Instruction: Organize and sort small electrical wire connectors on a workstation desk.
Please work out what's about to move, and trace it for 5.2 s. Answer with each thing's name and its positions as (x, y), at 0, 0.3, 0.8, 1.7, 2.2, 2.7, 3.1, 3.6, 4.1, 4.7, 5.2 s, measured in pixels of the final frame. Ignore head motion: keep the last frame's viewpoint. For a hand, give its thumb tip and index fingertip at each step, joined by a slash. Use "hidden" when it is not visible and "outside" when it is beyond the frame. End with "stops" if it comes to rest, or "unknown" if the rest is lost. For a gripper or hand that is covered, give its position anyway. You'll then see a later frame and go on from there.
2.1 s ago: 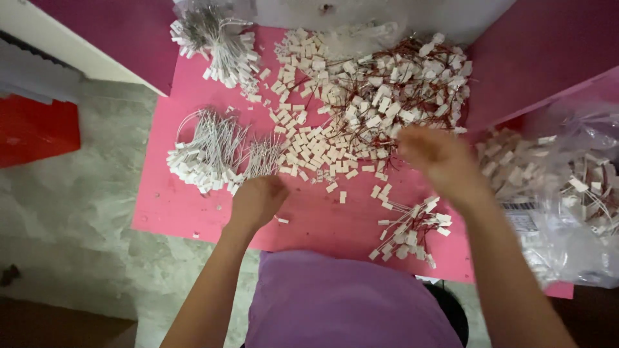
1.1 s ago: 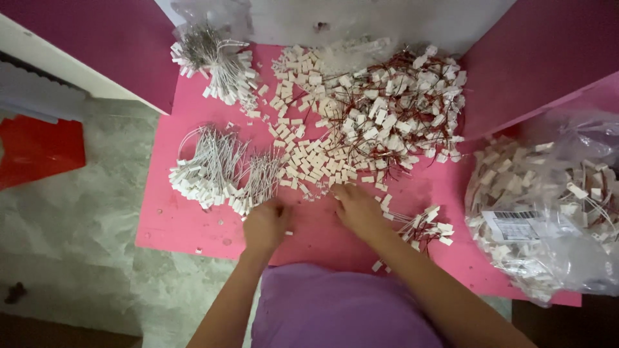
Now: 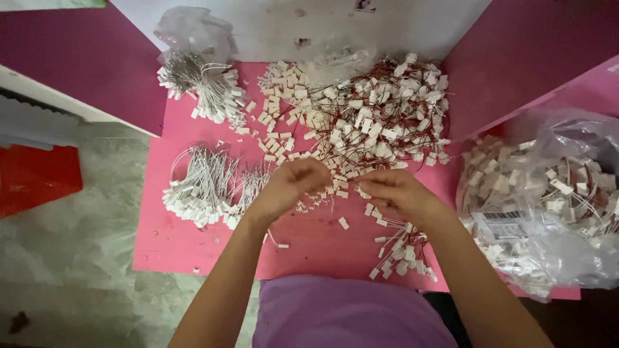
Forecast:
red-wired white connector: (344, 180) (344, 202) (327, 224) (351, 207) (347, 211) (345, 215) (346, 213) (351, 212) (353, 215) (351, 214) (348, 214)
left hand: (325, 178)/(330, 178) (340, 196)/(345, 192) (330, 199)/(339, 200) (347, 219)/(355, 221) (345, 221)/(345, 226) (336, 218)/(344, 226) (338, 223)/(345, 224) (333, 226)/(339, 232) (336, 226)/(337, 236) (338, 224)/(342, 232) (335, 224)/(341, 230)
right hand: (362, 187)/(354, 189) (346, 204)/(344, 201) (353, 209)/(347, 201) (354, 198)/(354, 207) (352, 201)/(352, 210) (353, 205)/(349, 208) (354, 204)/(348, 207) (368, 209)/(355, 202) (368, 211)/(356, 208) (351, 218)/(339, 213) (349, 217)/(340, 214)

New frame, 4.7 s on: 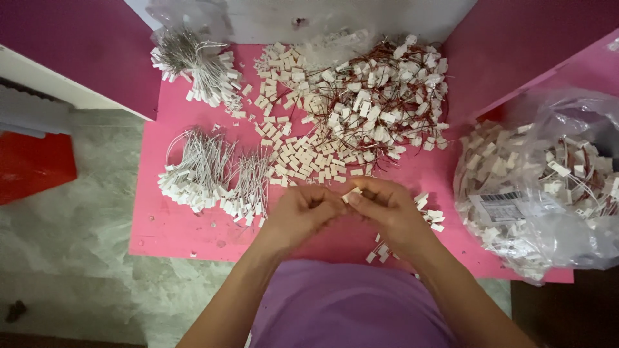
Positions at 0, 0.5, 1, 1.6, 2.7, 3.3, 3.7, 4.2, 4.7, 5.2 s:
red-wired white connector: (350, 195) (347, 196) (345, 211) (322, 212) (343, 191) (341, 196) (344, 185) (347, 187) (345, 196) (341, 213)
left hand: (337, 205)/(341, 213) (334, 205)/(339, 212) (300, 199)/(301, 191) (312, 187)/(311, 185) (332, 188)/(335, 183) (336, 188)/(337, 174) (338, 191)/(340, 179) (344, 194)/(343, 182) (341, 203)/(340, 192) (284, 179)/(290, 177)
right hand: (349, 199)/(338, 194) (348, 199)/(339, 196) (367, 193)/(360, 193) (331, 194)/(327, 198) (346, 181)/(340, 184) (346, 182)/(340, 186) (353, 181)/(348, 181) (357, 176)/(352, 177) (354, 189)/(353, 193) (353, 191)/(350, 196)

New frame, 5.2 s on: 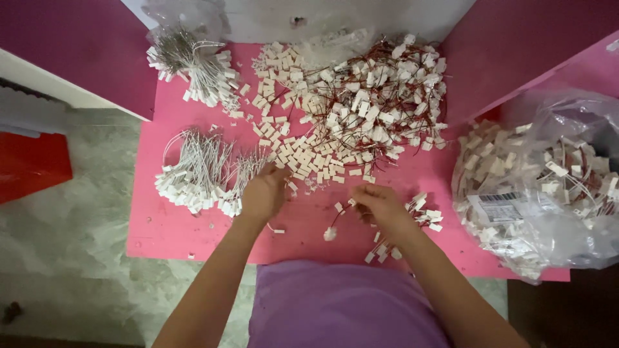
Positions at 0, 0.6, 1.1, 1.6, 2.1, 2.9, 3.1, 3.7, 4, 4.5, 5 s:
red-wired white connector: (340, 215) (341, 217) (310, 207) (317, 214) (319, 235) (355, 218) (353, 215) (350, 208) (357, 199) (349, 208) (350, 200)
white-wired connector: hidden hidden (293, 179) (299, 175) (309, 182) (343, 207) (341, 205) (347, 204) (353, 205) (349, 206) (347, 203)
left hand: (284, 181)/(290, 178) (281, 190)/(288, 178) (302, 185)/(304, 170) (305, 182)/(314, 182) (294, 159)/(304, 155) (340, 210)/(349, 216) (341, 201)/(347, 206) (338, 212)/(341, 223) (339, 217)/(335, 223) (340, 213)/(340, 224) (340, 211)/(341, 219)
right hand: (353, 193)/(349, 198) (341, 184)/(345, 199) (307, 181)/(304, 184) (324, 185)/(314, 186) (319, 206)/(314, 204) (357, 180)/(350, 181) (354, 182)/(348, 181) (358, 177)/(356, 193) (359, 175)/(355, 187) (355, 185)/(351, 192) (350, 183)/(347, 178)

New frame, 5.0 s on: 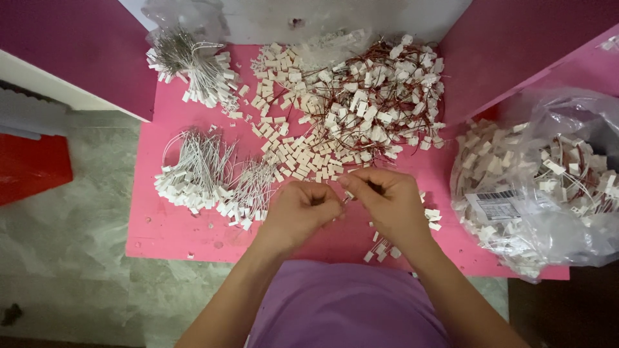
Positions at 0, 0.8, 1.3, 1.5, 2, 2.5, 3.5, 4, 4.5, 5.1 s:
red-wired white connector: (347, 197) (341, 192) (340, 194) (363, 197) (350, 206) (347, 209) (353, 189) (370, 206) (410, 201) hidden
white-wired connector: (344, 201) (338, 193) (313, 199) (344, 201) (334, 213) (325, 218) (349, 212) (359, 209) (399, 208) hidden
red-wired white connector: hidden hidden hidden hidden hidden hidden hidden hidden (339, 153) (352, 198)
left hand: (337, 209)/(338, 216) (329, 198)/(332, 200) (304, 174)/(310, 174) (279, 186)/(276, 189) (311, 191)/(303, 192) (346, 192)/(348, 178) (349, 197)/(349, 183) (362, 218)/(366, 211) (333, 165)/(335, 159) (346, 184)/(363, 186)
right hand: (347, 181)/(344, 176) (345, 184)/(338, 182) (360, 175)/(352, 185) (371, 174)/(370, 190) (355, 186)/(356, 199) (356, 184)/(349, 190) (361, 175)/(368, 181) (379, 192)/(380, 197) (413, 182)/(418, 181) (358, 198)/(346, 206)

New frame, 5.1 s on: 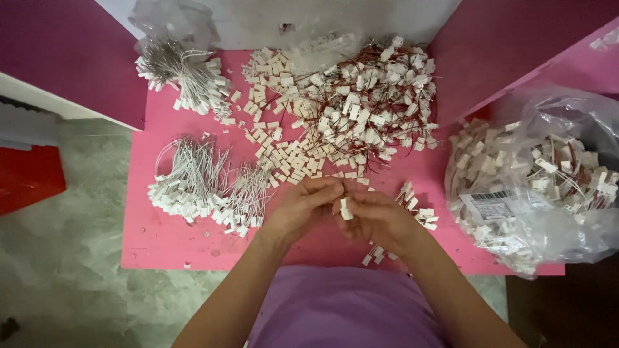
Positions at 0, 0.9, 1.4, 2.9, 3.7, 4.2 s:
red-wired white connector: (344, 201) (335, 222) (343, 207) (342, 194) (344, 198) (340, 201)
left hand: (338, 187)/(355, 189) (345, 196)/(351, 195) (346, 196)/(350, 196) (324, 218)/(321, 221) (334, 217)/(324, 220) (328, 215)/(326, 218)
right hand: (351, 201)/(339, 209) (359, 181)/(354, 176) (365, 175)/(358, 176) (359, 191)/(355, 196) (355, 183)/(351, 182) (342, 192)/(338, 187)

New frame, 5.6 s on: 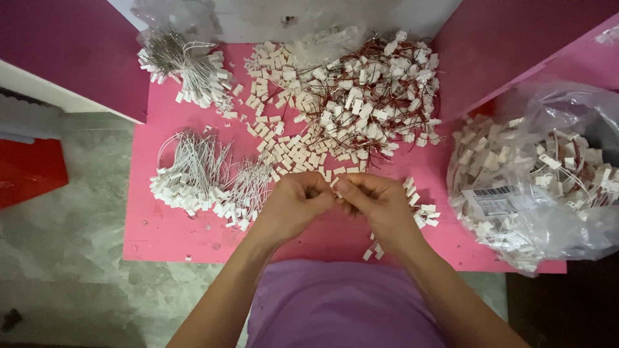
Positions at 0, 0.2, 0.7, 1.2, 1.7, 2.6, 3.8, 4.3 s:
red-wired white connector: (338, 193) (335, 188) (333, 200) (329, 200) (344, 194) (342, 194) (320, 232) (323, 234)
white-wired connector: hidden hidden hidden hidden hidden hidden (302, 202) (313, 188)
left hand: (331, 197)/(327, 204) (331, 195)/(326, 200) (306, 188)/(304, 187) (320, 184)/(323, 178) (339, 194)/(338, 182) (338, 203)/(338, 194) (294, 189)/(290, 200) (290, 188)/(299, 185)
right hand: (344, 185)/(336, 187) (341, 184)/(332, 189) (352, 184)/(351, 192) (337, 186)/(331, 190) (348, 184)/(337, 187) (350, 187)/(347, 189) (314, 215)/(319, 216) (328, 201)/(318, 201)

